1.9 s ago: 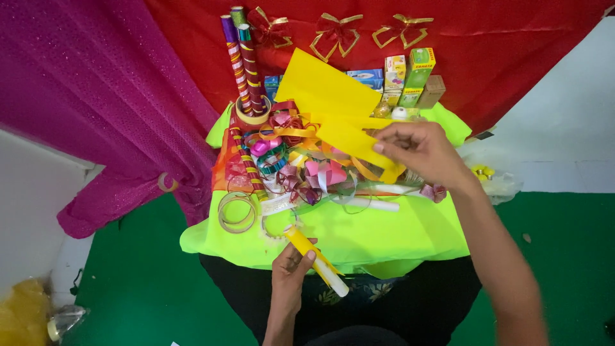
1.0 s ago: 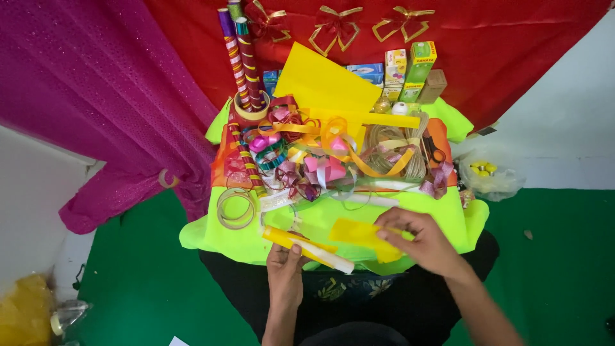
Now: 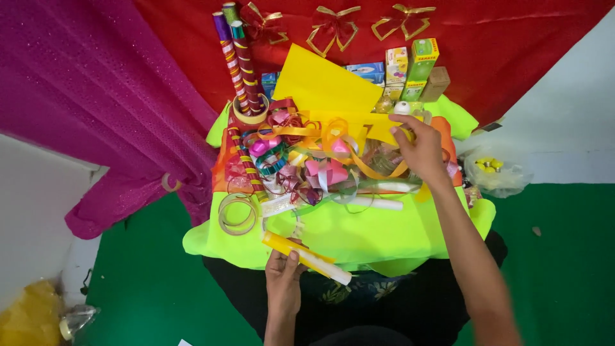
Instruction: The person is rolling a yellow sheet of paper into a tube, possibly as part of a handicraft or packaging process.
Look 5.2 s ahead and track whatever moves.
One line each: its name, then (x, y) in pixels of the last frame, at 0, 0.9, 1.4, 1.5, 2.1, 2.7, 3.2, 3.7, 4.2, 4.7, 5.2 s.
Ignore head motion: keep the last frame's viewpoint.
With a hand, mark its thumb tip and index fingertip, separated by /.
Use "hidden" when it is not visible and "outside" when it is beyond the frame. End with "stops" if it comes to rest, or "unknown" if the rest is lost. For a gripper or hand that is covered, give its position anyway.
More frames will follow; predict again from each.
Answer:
white paper tube: (307, 259) (315, 262) (313, 262) (314, 262) (313, 263) (318, 266) (318, 267) (327, 265) (337, 264) (330, 261) (305, 257)
small yellow paper rectangle: (295, 251) (305, 253) (303, 253) (304, 254) (304, 254) (309, 257) (309, 259) (319, 257) (329, 256) (322, 253) (294, 249)
curled yellow paper strip: (401, 136) (395, 184) (382, 213) stops
long straight yellow paper strip: (359, 118) (359, 118) (359, 118) (359, 118) (347, 121) (343, 191) (335, 190) (333, 198) (316, 244) (316, 250) (322, 257)
left hand: (294, 251)/(297, 242) (305, 252)/(308, 239) (302, 252)/(307, 241) (304, 251)/(308, 240) (304, 252)/(308, 241) (309, 256)/(313, 244) (309, 256)/(314, 245) (320, 254)/(324, 240) (333, 253)/(334, 230) (327, 254)/(322, 228) (297, 250)/(294, 223)
right hand: (394, 128)/(390, 117) (390, 173)/(386, 170) (383, 139)/(375, 136) (384, 124)/(377, 111) (378, 120)/(378, 120) (366, 170)/(385, 177) (364, 169)/(374, 184) (356, 209)/(359, 206) (340, 229)/(340, 224) (336, 235)/(349, 236) (343, 242)/(353, 247)

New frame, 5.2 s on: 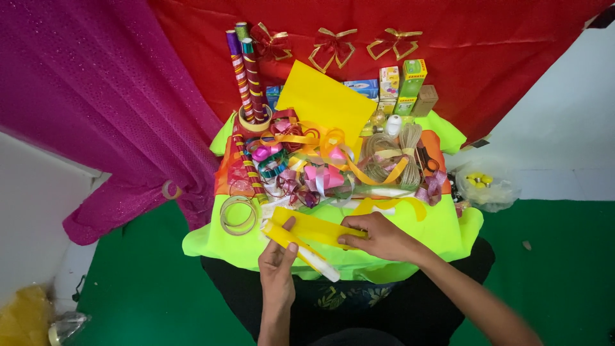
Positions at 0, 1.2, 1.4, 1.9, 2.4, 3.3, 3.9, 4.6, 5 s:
white paper tube: (302, 251) (281, 251) (273, 250) (270, 251) (276, 254) (277, 254) (302, 250) (315, 257) (315, 257)
small yellow paper rectangle: (292, 243) (270, 243) (261, 243) (259, 245) (264, 248) (266, 247) (296, 244) (313, 254) (314, 256)
long straight yellow paper strip: (319, 229) (321, 234) (314, 230) (314, 226) (326, 223) (328, 222) (352, 184) (349, 206) (349, 206)
left hand: (295, 243)/(292, 220) (271, 244)/(270, 223) (260, 243)/(259, 223) (256, 246)/(254, 224) (263, 249)/(261, 226) (266, 248)/(263, 227) (299, 242)/(296, 224) (327, 257)/(323, 245) (327, 257)/(326, 251)
right hand: (338, 239)/(348, 244) (357, 249)/(357, 240) (367, 245)/(361, 232) (377, 233)/(371, 223) (392, 224)/(384, 213) (390, 222)/(384, 220) (402, 165)/(409, 174) (315, 252)/(315, 242) (320, 254)/(321, 244)

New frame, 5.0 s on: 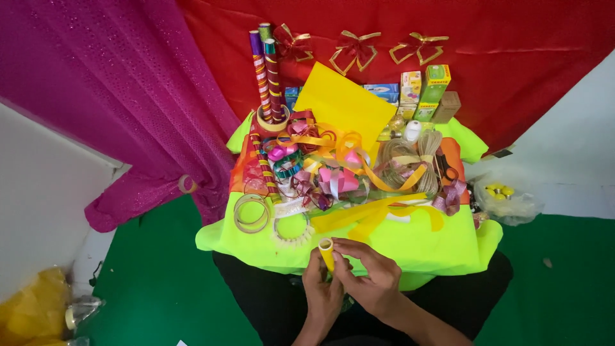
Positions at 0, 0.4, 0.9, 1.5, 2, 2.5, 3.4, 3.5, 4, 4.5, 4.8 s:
white paper tube: (330, 259) (330, 259) (333, 263) (334, 277) (326, 284) (292, 295) (251, 289) (248, 279) (261, 244) stops
small yellow paper rectangle: (329, 259) (328, 257) (332, 262) (332, 271) (325, 277) (288, 287) (251, 287) (248, 276) (270, 230) (271, 227) (276, 226)
left hand: (341, 261)/(340, 254) (339, 260)/(339, 252) (338, 263)/(342, 252) (333, 272)/(341, 286) (342, 277)/(346, 272) (296, 288)/(297, 295) (254, 277)/(255, 289) (254, 261)/(252, 271) (280, 229)/(271, 232) (276, 233)/(268, 230) (281, 232)/(273, 227)
right hand: (335, 257)/(337, 247) (340, 252)/(340, 246) (337, 258)/(340, 246) (343, 260)/(339, 258) (340, 264)/(335, 262) (336, 255)/(333, 254) (314, 230)/(312, 226) (316, 222)/(315, 225) (333, 239)/(329, 239) (340, 241)/(336, 241) (319, 248)/(315, 248)

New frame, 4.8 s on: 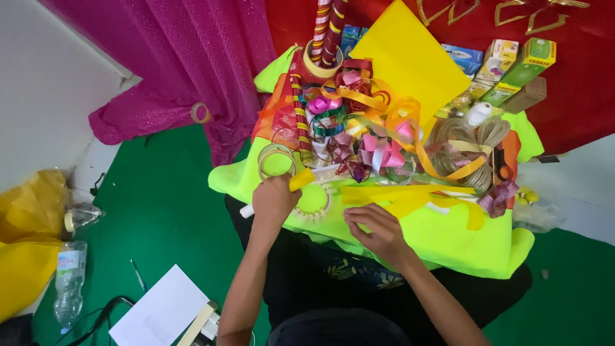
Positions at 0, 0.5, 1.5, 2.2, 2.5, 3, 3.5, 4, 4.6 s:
white paper tube: (277, 193) (271, 203) (344, 211) (420, 216) (439, 235) (357, 226) (328, 247) (348, 263) (355, 286)
small yellow paper rectangle: (295, 183) (279, 195) (329, 200) (383, 183) (421, 147) (432, 155) stops
curled yellow paper strip: (426, 199) (426, 199) (426, 199) (426, 199) (426, 199) (426, 199) (432, 203) (474, 302) (389, 271)
left hand: (300, 190)/(292, 183) (292, 192)/(283, 191) (340, 192)/(350, 183) (387, 173)/(390, 166) (433, 139)/(410, 114) (351, 201)/(363, 203) (332, 218)/(334, 221) (353, 237)/(375, 237) (369, 263)/(387, 261)
right hand: (345, 220)/(342, 220) (333, 217)/(330, 215) (352, 232)/(364, 217) (416, 236)/(418, 216) (433, 253)/(429, 237) (379, 246)/(374, 233) (437, 209)/(444, 208) (444, 310)/(480, 310) (388, 283)/(381, 273)

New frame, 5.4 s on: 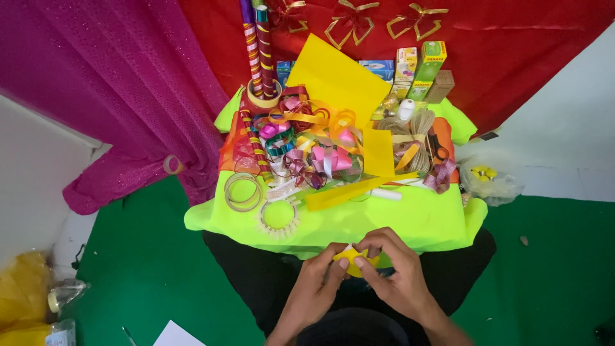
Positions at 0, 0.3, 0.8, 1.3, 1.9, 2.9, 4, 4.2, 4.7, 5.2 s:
white paper tube: (332, 272) (330, 273) (331, 272) (329, 272) (330, 269) (332, 265) (289, 279) stops
curled yellow paper strip: (356, 262) (357, 262) (359, 264) (363, 266) (367, 261) (367, 261) (333, 266) stops
left hand: (348, 260)/(359, 252) (353, 263)/(359, 255) (355, 263)/(360, 252) (358, 264)/(360, 251) (359, 258)/(362, 246) (363, 259)/(357, 252) (315, 267)/(313, 264) stops
right hand: (359, 258)/(358, 250) (359, 259)/(360, 257) (362, 261)/(361, 258) (365, 259)/(364, 257) (368, 255)/(365, 255) (369, 254)/(367, 253) (304, 212)/(303, 208) (302, 207)/(301, 205) (297, 218)/(300, 226) (299, 220)/(299, 224)

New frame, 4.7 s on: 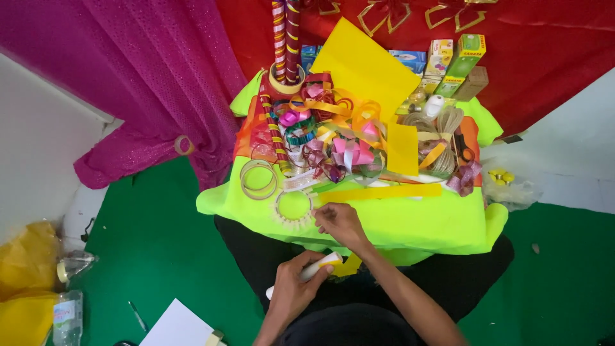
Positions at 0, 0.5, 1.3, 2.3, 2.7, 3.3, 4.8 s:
white paper tube: (305, 274) (303, 273) (303, 272) (314, 262) stops
curled yellow paper strip: (347, 265) (346, 263) (345, 264) (357, 272) (360, 272) (361, 274) (362, 268)
left hand: (331, 266)/(328, 261) (330, 264)/(328, 259) (331, 261)/(327, 257) (355, 270)/(351, 266) (356, 273)/(346, 273) (358, 272)/(349, 273) (358, 267)/(350, 269)
right hand: (312, 211)/(314, 219) (313, 213)/(313, 216) (314, 210)/(315, 214) (364, 266)/(367, 268) (368, 265)/(369, 267) (365, 270)/(368, 260) (365, 260)/(366, 260)

